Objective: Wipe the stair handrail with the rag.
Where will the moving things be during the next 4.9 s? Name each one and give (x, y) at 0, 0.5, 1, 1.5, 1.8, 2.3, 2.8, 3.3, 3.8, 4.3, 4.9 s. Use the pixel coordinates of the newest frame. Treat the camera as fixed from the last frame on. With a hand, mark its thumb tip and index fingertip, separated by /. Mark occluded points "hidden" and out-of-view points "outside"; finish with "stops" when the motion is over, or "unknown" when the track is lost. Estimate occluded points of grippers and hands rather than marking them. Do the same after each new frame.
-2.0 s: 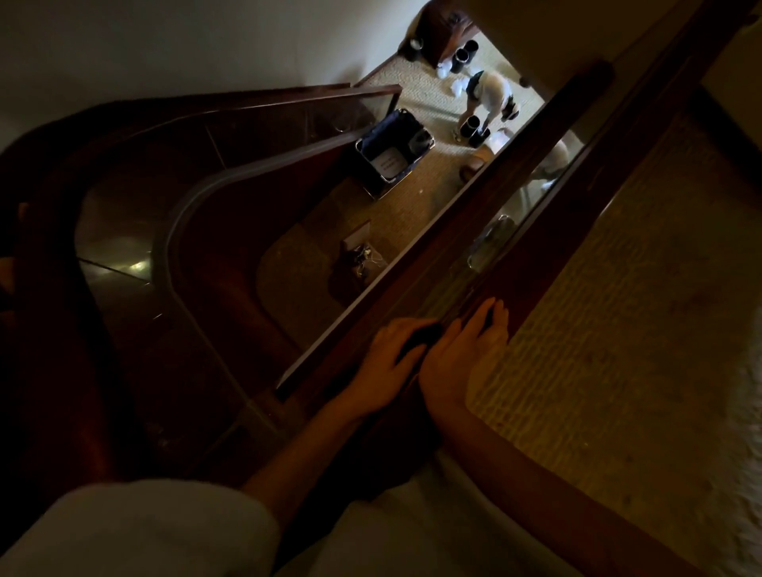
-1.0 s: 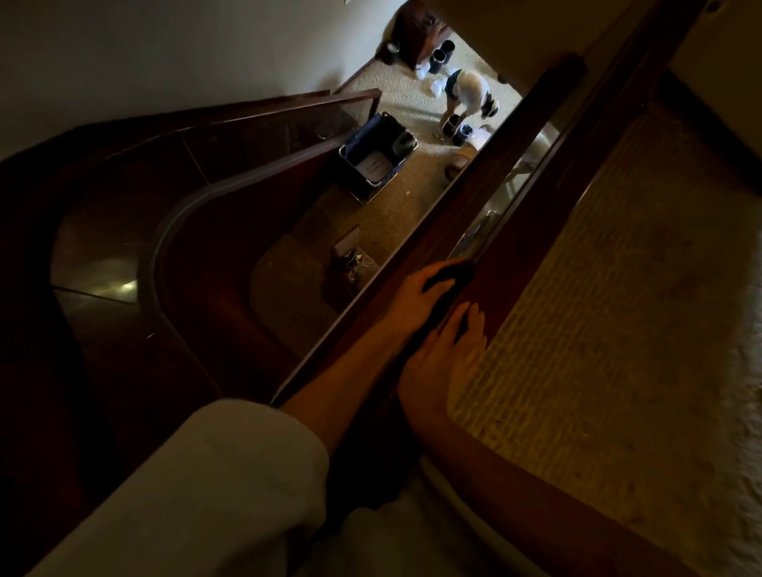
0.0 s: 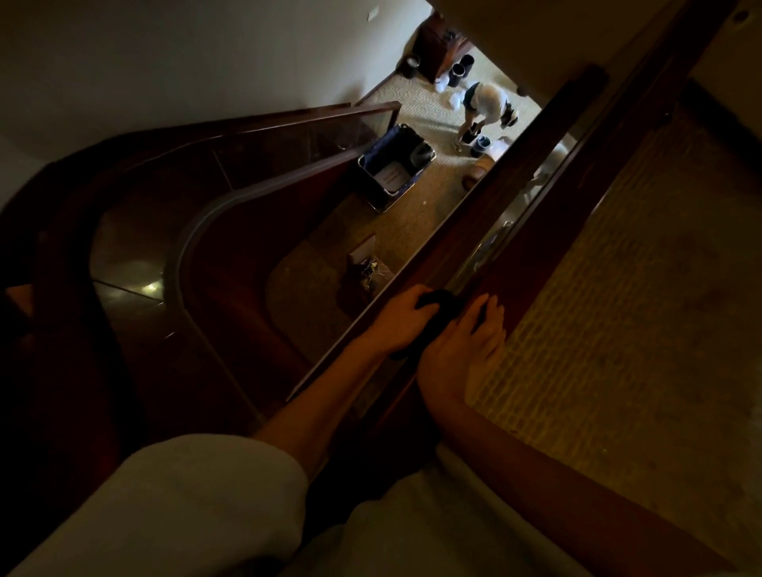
dark rag: (435, 309) (350, 414) (338, 428) (372, 389) (299, 467) (426, 321) (370, 393) (445, 324) (606, 238) (588, 207) (559, 213)
left hand: (434, 302)/(438, 296) (348, 409)/(357, 403) (335, 423)/(347, 417) (364, 384)/(377, 376) (297, 460)/(311, 453) (421, 322)/(427, 311) (367, 383)/(380, 375) (440, 314)/(454, 304) (546, 227)/(532, 200) (549, 234)/(524, 222) (546, 234)/(526, 217)
right hand: (457, 322)/(487, 299) (449, 304)/(459, 267) (458, 323)/(488, 300) (457, 324)/(485, 299) (457, 323)/(485, 299) (460, 323)/(485, 299) (453, 322)/(481, 298) (458, 318)/(470, 290) (604, 234)/(617, 219) (576, 215)/(591, 195) (546, 229)/(563, 203)

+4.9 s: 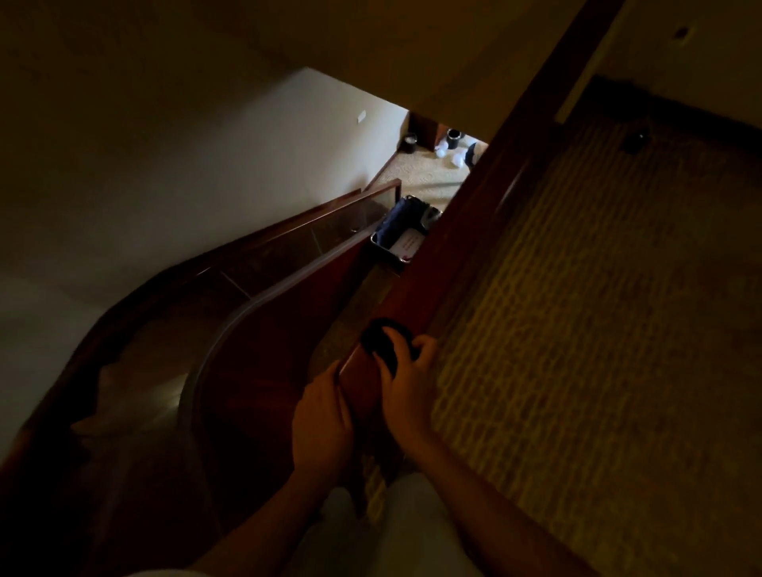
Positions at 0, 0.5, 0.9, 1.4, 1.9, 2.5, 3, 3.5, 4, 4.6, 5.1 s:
dark rag: (387, 343) (407, 393) (394, 407) (395, 402) (406, 394) (432, 350) (464, 298) (468, 294) (463, 295) (444, 224) (446, 231)
left hand: (347, 383)/(340, 359) (363, 394)/(360, 349) (361, 392)/(361, 350) (358, 392)/(363, 350) (362, 394)/(368, 352) (424, 317)/(422, 284) (417, 320)/(421, 282) (416, 322)/(421, 283) (429, 318)/(424, 284) (424, 313)/(411, 278) (407, 312)/(398, 263)
right hand: (378, 361)/(388, 332) (400, 391)/(413, 376) (390, 401)/(396, 390) (390, 409)/(406, 382) (397, 388)/(402, 377) (423, 343)/(425, 333) (452, 292)/(466, 283) (453, 289)/(463, 275) (454, 288)/(466, 276) (438, 232)/(437, 206) (441, 239)/(443, 218)

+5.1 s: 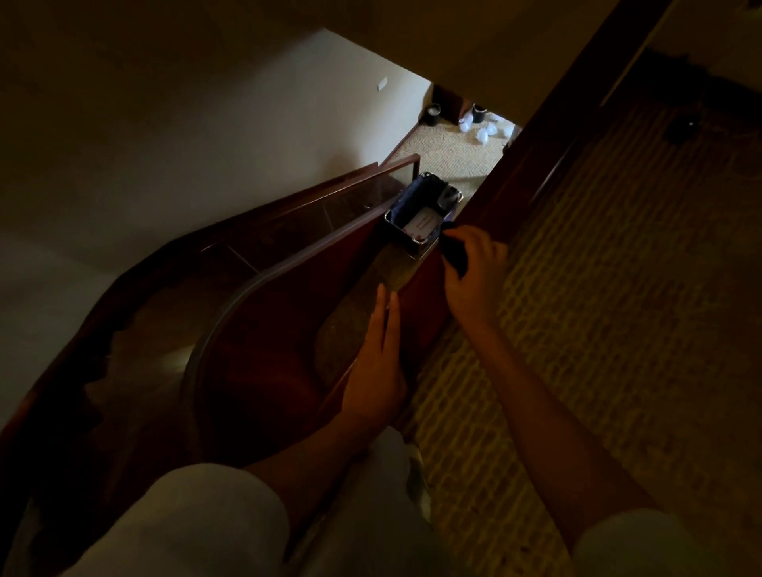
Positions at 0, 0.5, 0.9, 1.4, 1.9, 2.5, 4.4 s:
dark rag: (454, 250) (385, 435) (386, 391) (247, 507) (195, 505) (256, 447) (346, 346)
left hand: (399, 349)/(392, 294) (366, 439)/(378, 398) (288, 522)/(301, 473) (161, 519)/(152, 479) (176, 499)/(171, 460) (257, 476)/(266, 435) (337, 367)/(348, 338)
right hand: (447, 259)/(451, 235) (377, 446)/(392, 431) (371, 410)/(377, 382) (208, 531)/(191, 502) (235, 489)/(234, 454) (308, 455)/(336, 429) (368, 368)/(397, 334)

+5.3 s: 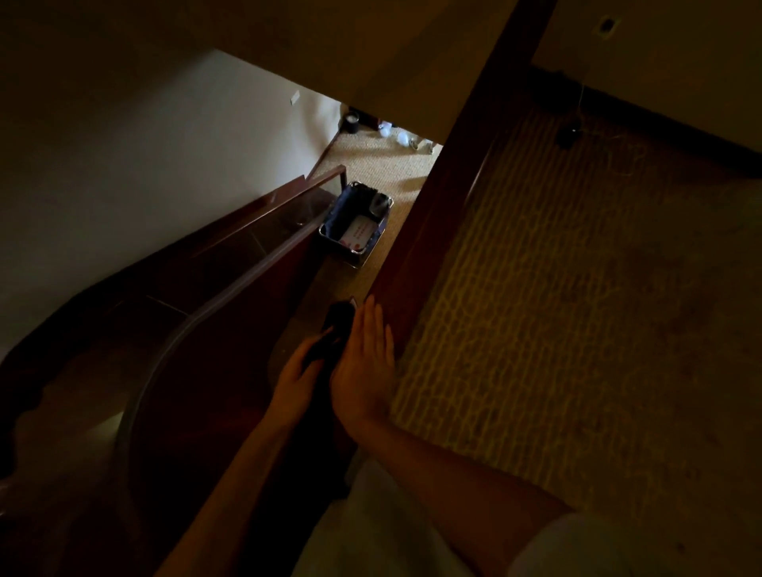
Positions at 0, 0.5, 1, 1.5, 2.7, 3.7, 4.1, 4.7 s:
dark rag: (332, 334) (295, 393) (445, 364) (402, 264) (416, 325) (428, 336) (424, 314) (437, 316)
left hand: (321, 355)/(336, 332) (282, 383)/(295, 368) (405, 352)/(418, 331) (373, 361)/(345, 325) (367, 323)/(352, 300) (366, 318)/(352, 302) (369, 317)/(350, 305) (439, 275)/(417, 232)
right hand: (342, 355)/(365, 314) (345, 345)/(355, 316) (459, 334)/(478, 323) (405, 276)/(403, 244) (414, 318)/(431, 302) (415, 338)/(415, 321) (422, 317)/(427, 296) (425, 317)/(424, 303)

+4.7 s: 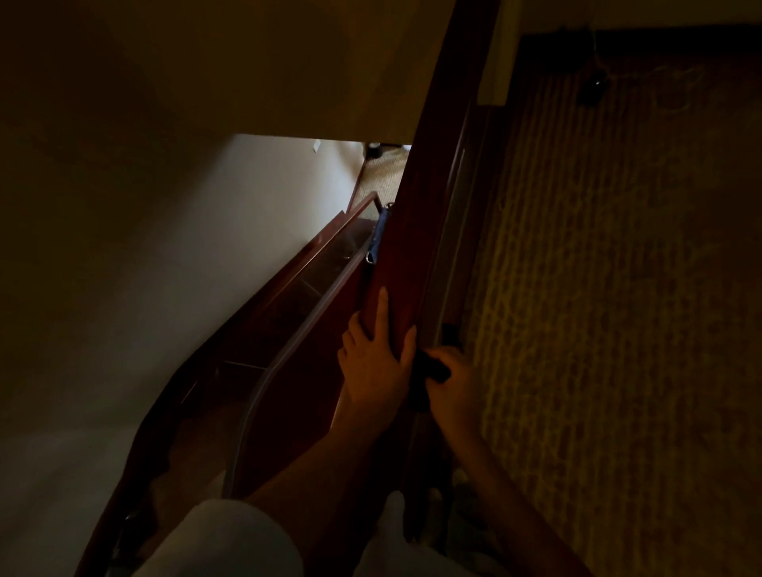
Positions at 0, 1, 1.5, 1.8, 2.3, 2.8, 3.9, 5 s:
dark rag: (433, 368) (434, 344) (400, 294) (392, 241) (264, 395) (296, 445) (329, 377) hidden
left hand: (416, 327)/(382, 286) (393, 323)/(375, 287) (384, 326)/(351, 297) (375, 324)/(345, 297) (270, 424)/(284, 395) (301, 457)/(296, 428) (329, 396)/(331, 367) unknown
right hand: (422, 370)/(415, 357) (422, 342)/(421, 323) (401, 302)/(381, 278) (382, 248)/(373, 228) (252, 397)/(249, 373) (349, 390)/(367, 359) (357, 386)/(374, 352) unknown

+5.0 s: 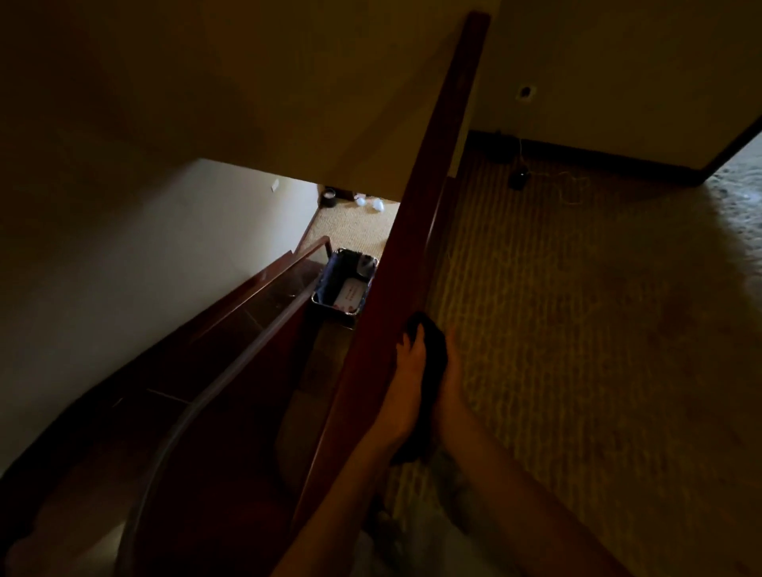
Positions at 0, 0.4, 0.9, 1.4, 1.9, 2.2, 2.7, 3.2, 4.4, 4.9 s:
dark rag: hidden hidden hidden (428, 231) (404, 201) (414, 224) (427, 283) (423, 296) (449, 182) (442, 211)

